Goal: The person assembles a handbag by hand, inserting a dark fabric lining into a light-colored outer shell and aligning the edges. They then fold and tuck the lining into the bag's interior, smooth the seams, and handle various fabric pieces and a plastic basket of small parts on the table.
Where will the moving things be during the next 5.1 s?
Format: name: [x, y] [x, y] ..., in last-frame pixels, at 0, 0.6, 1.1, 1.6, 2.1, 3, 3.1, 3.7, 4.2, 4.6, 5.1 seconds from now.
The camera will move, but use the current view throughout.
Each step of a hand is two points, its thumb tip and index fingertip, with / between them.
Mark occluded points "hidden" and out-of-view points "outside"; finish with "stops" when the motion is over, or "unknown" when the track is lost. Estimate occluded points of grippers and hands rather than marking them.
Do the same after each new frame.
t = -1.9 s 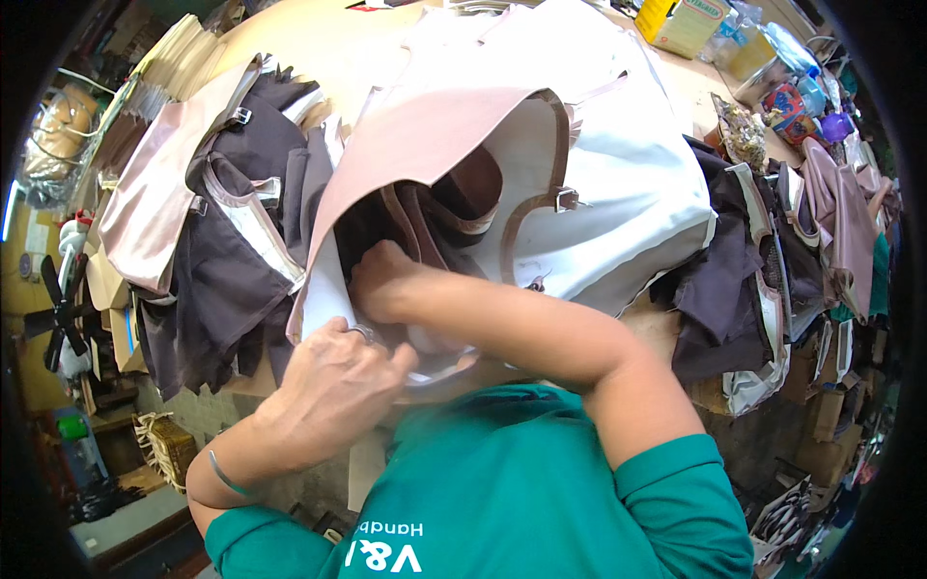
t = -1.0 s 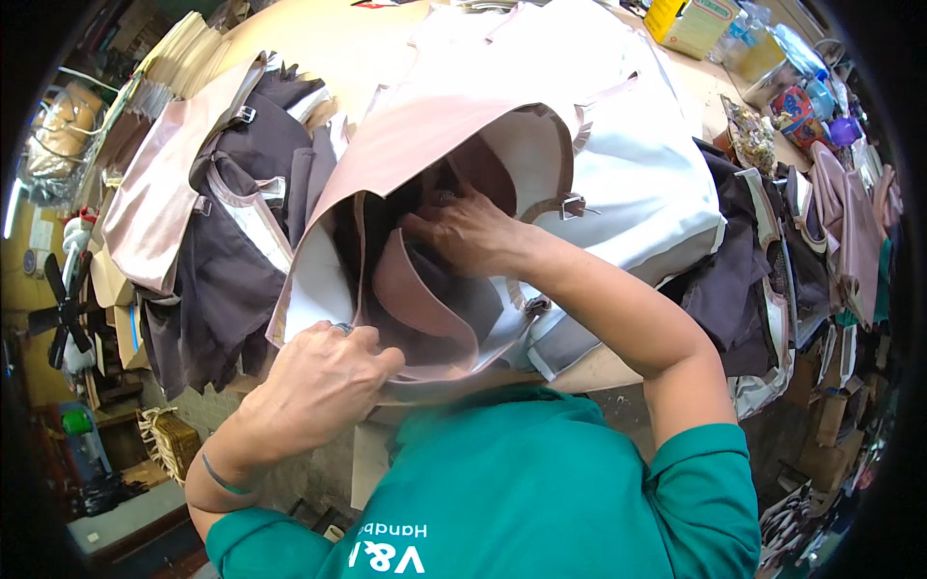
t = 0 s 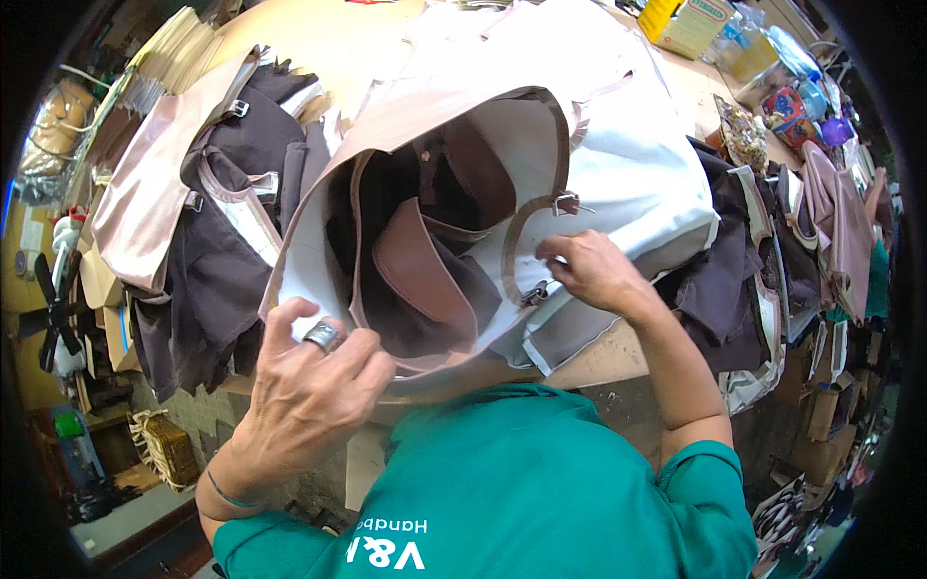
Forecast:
pink leather bag shell: [417, 232] [414, 239] [452, 241] [466, 228] [464, 242] [457, 224] [456, 218] [460, 214] [514, 232] [562, 220] [834, 360]
dark lining with pink trim: [417, 253] [426, 244] [410, 258] [424, 243] [438, 247] [483, 201] [481, 195] [469, 198] hidden hidden hidden
left hand: [368, 372]/[363, 376] [390, 453]/[330, 423] [407, 232]/[425, 213] [420, 132]/[415, 106] [417, 200]/[421, 184] [474, 283]/[428, 268] [468, 281]/[424, 263] [483, 292]/[444, 267] [470, 312]/[460, 280] [466, 347]/[464, 336] [521, 314]/[543, 307]
right hand: [552, 265]/[541, 252] [514, 216]/[505, 197] [486, 226]/[469, 197] [500, 240]/[483, 206] [496, 249]/[489, 221] [524, 242]/[538, 216] [503, 282]/[512, 247] [496, 292]/[503, 263] [490, 201]/[463, 243] [479, 199]/[498, 204] unknown

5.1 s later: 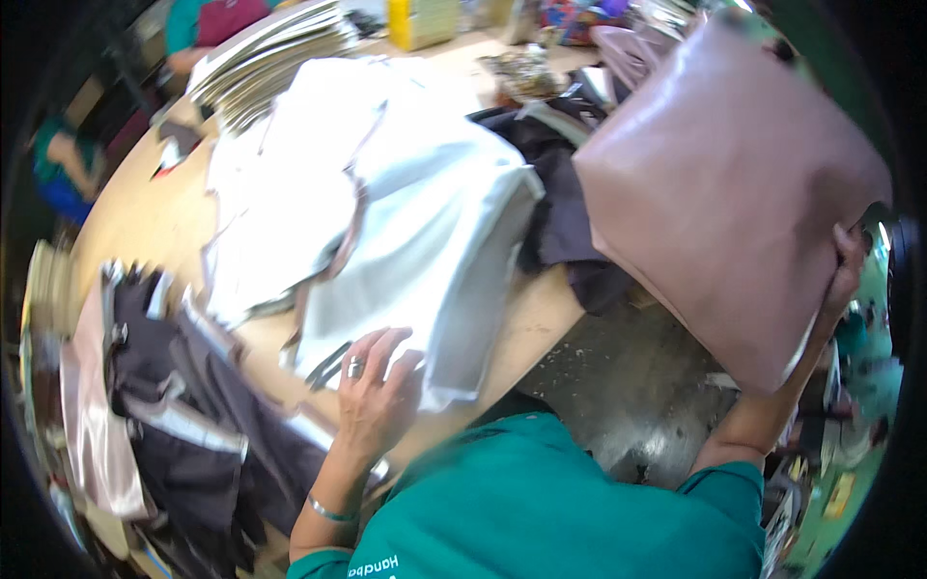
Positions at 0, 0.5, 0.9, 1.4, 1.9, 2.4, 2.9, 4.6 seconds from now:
pink leather bag shell: [731, 195] [671, 388] [723, 286] [705, 250] [703, 252] [701, 255] stops
pink leather bag shell: [94, 420] [94, 420] [94, 420] [94, 420] [94, 420] [97, 428] [96, 384] [279, 492]
dark lining with pink trim: [643, 126] [643, 126] [643, 126] [643, 126] [643, 126] [643, 126] [643, 126] [296, 160]
left hand: [411, 372]/[418, 357] [469, 316]/[481, 297] [473, 293]/[475, 278] [476, 298]/[478, 281] [439, 291]/[440, 273] [147, 459]/[125, 442] [118, 480]/[107, 458] [348, 429]/[337, 410]
right hand: [835, 225]/[827, 207] [715, 371]/[710, 374] [759, 296]/[754, 292] [694, 279]/[689, 280] [704, 212]/[700, 207] [594, 185]/[582, 171] [494, 213]/[484, 202] outside

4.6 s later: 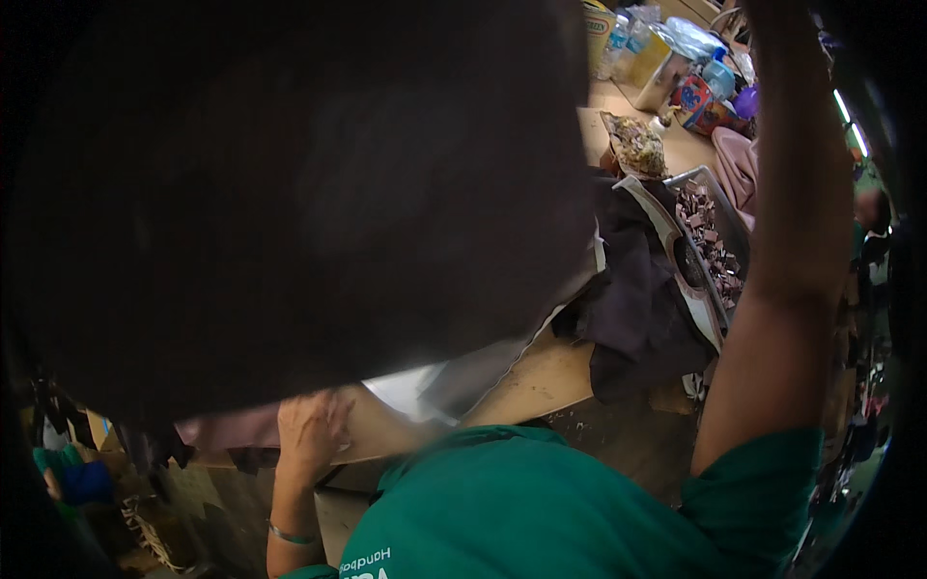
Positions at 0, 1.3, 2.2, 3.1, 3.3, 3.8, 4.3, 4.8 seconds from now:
pink leather bag shell: [239, 427] [222, 343] [222, 343] [222, 343] [222, 343] [225, 343] [220, 353] [217, 362]
dark lining with pink trim: [319, 188] [362, 303] [360, 315] [366, 324] [387, 275] [455, 237] [414, 252] [379, 255]
left hand: [325, 402]/[322, 382] [379, 341]/[353, 296] [353, 365]/[343, 316] [442, 366]/[446, 339] [353, 362]/[319, 328] [312, 407]/[313, 382] [274, 441]/[250, 400] [298, 459]/[265, 420]
right hand: outside [374, 286]/[347, 265] [354, 286]/[345, 266] [380, 291]/[383, 275] [427, 216]/[426, 208] [571, 161]/[558, 120] [490, 137]/[485, 105] [456, 162]/[423, 127]

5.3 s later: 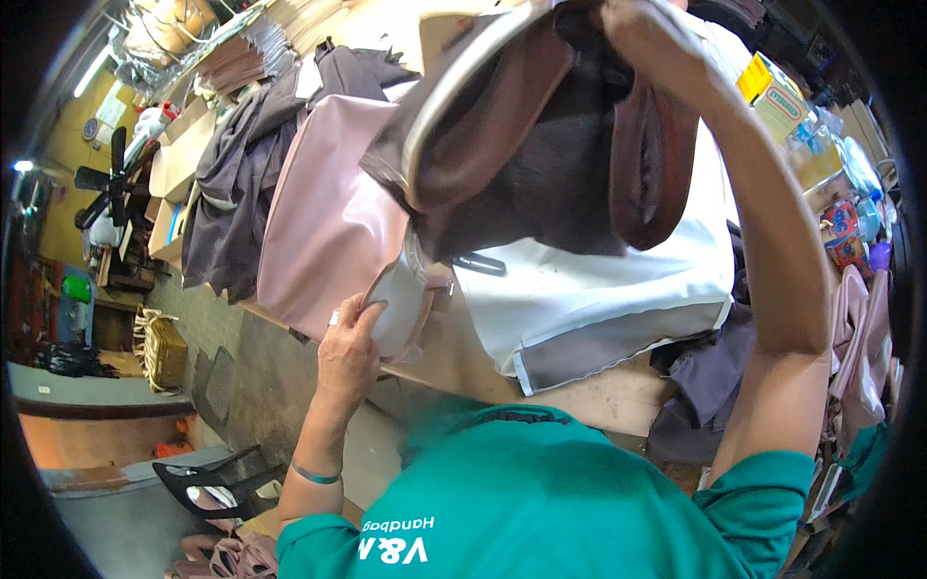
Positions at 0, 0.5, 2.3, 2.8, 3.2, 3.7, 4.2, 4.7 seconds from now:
pink leather bag shell: [330, 217] [331, 212] [408, 274] [425, 314] [473, 311] [526, 331] [451, 286] [473, 247]
dark lining with pink trim: [536, 130] [543, 141] hidden hidden [327, 73] [239, 243] [411, 182] [499, 278]
left hand: [365, 338]/[376, 300] [336, 354]/[324, 280] [304, 120]/[331, 49] [333, 54]/[345, 40] [330, 60]/[346, 44] [334, 89]/[357, 69] [295, 98]/[328, 67] [284, 185]/[357, 133]
right hand: [610, 11]/outside [663, 107]/[664, 106] unknown

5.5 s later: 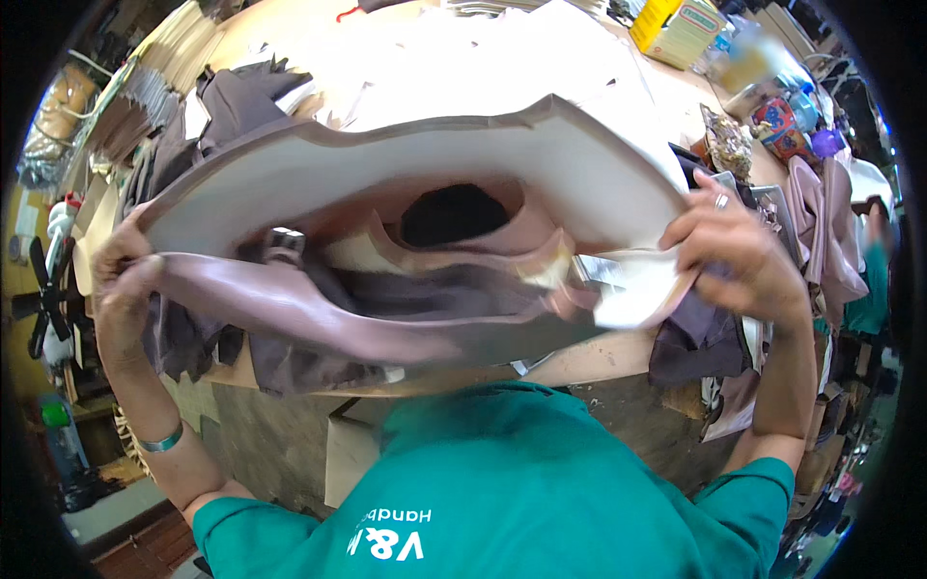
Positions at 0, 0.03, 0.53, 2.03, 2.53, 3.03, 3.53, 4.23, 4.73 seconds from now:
pink leather bag shell: [413, 239] [426, 227] [459, 192] [720, 476] [786, 401] [756, 401] stops
dark lining with pink trim: [442, 253] [441, 243] [396, 227] hidden hidden hidden hidden hidden hidden
white inside-out bag shell with gray base: [627, 201] [627, 201] [627, 201] [627, 201] [627, 201] [627, 201] [627, 201] [551, 236] [540, 245]
black thread snips: hidden hidden hidden hidden hidden [438, 268] [438, 268] [438, 268] [403, 244]
left hand: [151, 267]/[143, 270] [136, 253]/[132, 259] [213, 243]/[207, 217] [624, 390]/[618, 377] [609, 382]/[592, 373] [608, 384]/[596, 376] [660, 342]/[642, 355] [427, 260]/[430, 238] [410, 254]/[399, 237]
right hand: [696, 272]/[692, 262] [706, 259]/[699, 241] [545, 187]/[531, 150] [759, 496]/[756, 496] [768, 446]/[767, 441] [709, 399]/[705, 394] [788, 350]/[775, 345] [661, 183]/[664, 165] [651, 167]/[676, 147]

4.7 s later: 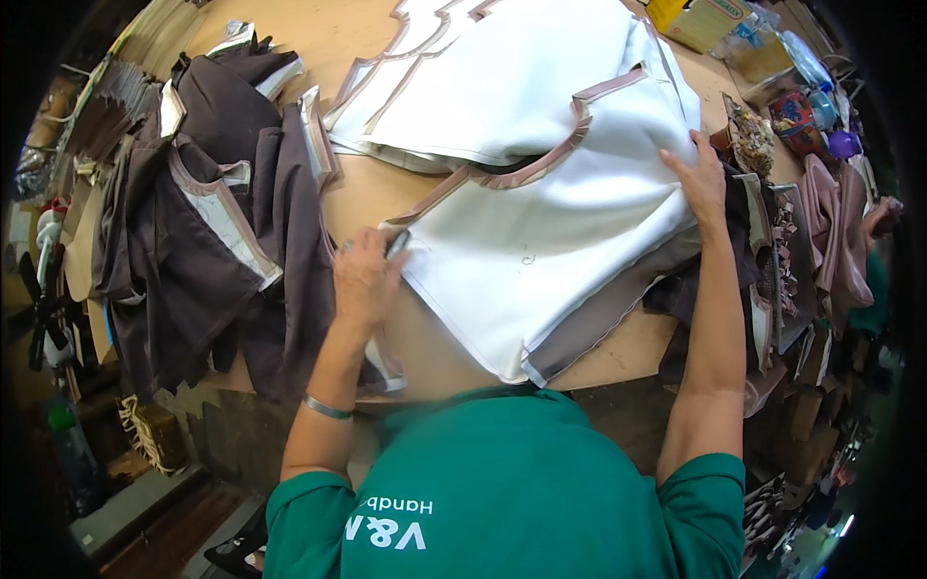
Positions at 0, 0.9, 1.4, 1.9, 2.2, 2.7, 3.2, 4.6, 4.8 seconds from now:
white inside-out bag shell with gray base: [543, 232] [545, 239] [572, 222] [531, 195] [496, 153] [535, 173] [507, 205] [521, 84] [521, 84]
black thread snips: [395, 245] [376, 203] [376, 203] hidden hidden hidden hidden [369, 219] [448, 222]
dark lining with cream and pink edge: [304, 253] [304, 253] [304, 253] [304, 253] [304, 253] [304, 253] [304, 253] [301, 274] [297, 271]
left hand: [405, 253]/[391, 235] [396, 280]/[391, 270] [361, 260]/[357, 243] [290, 129]/[296, 110] [236, 38]/[244, 9] [534, 202]/[562, 169] [385, 282]/[384, 258] [384, 309]/[362, 275] [357, 309]/[341, 276]
right hand: [665, 154]/[691, 133] [685, 158]/[687, 156] [758, 191]/[757, 170] [674, 191]/[674, 169] [643, 238]/[641, 199] [601, 240]/[601, 209] [585, 292]/[581, 248] [406, 216]/[393, 203] [482, 228]/[474, 209]

